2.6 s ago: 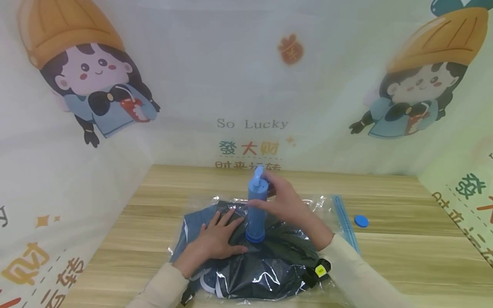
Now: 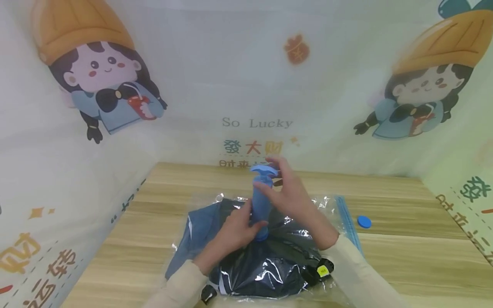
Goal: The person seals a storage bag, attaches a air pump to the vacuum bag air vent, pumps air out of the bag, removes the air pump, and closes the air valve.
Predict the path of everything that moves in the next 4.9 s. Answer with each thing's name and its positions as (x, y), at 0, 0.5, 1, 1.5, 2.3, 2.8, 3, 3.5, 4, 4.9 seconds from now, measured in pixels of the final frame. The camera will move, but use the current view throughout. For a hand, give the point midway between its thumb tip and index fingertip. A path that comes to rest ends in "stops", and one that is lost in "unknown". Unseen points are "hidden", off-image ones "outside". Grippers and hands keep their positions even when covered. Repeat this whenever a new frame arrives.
right hand: (250, 172) (249, 175) (247, 157) (251, 122) (250, 151) (252, 173) (251, 175) (252, 148) (256, 123) (247, 171)

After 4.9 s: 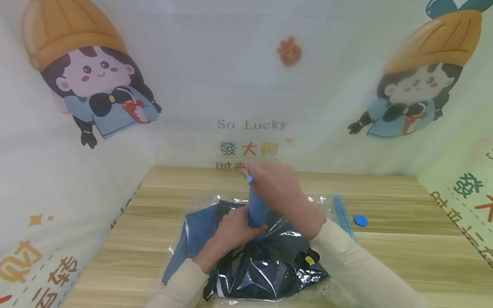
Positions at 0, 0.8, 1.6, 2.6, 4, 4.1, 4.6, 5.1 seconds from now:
right hand: (242, 173) (248, 155) (244, 148) (243, 171) (241, 167) (241, 172) (241, 176) (245, 153)

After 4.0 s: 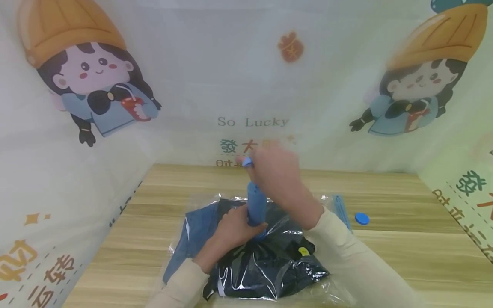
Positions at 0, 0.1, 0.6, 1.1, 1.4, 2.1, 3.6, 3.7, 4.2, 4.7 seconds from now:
right hand: (242, 165) (242, 170) (241, 175) (245, 151) (246, 123) (244, 133) (243, 142) (245, 131) (248, 117) (253, 117)

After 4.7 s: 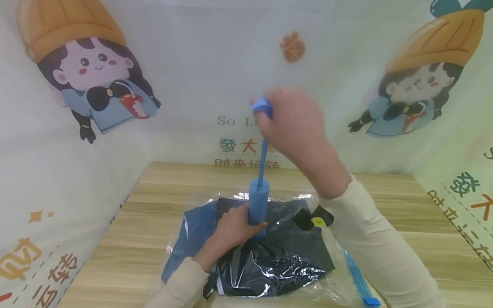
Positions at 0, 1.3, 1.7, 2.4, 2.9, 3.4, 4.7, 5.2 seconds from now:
right hand: (254, 117) (241, 156) (245, 123) (240, 159) (243, 172) (246, 165) (246, 149) (244, 173)

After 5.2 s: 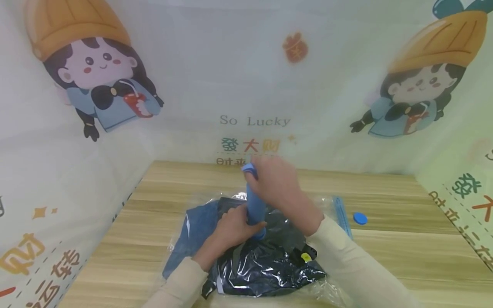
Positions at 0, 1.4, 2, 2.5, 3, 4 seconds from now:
right hand: (247, 172) (245, 163) (253, 129) (244, 157) (248, 174) (251, 122)

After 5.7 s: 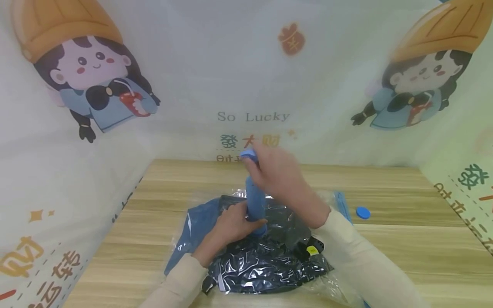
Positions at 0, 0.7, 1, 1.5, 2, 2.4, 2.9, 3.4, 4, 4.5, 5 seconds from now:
right hand: (242, 158) (246, 119) (249, 114) (253, 116) (247, 142) (248, 167) (248, 167) (248, 139) (250, 115) (251, 133) (248, 166)

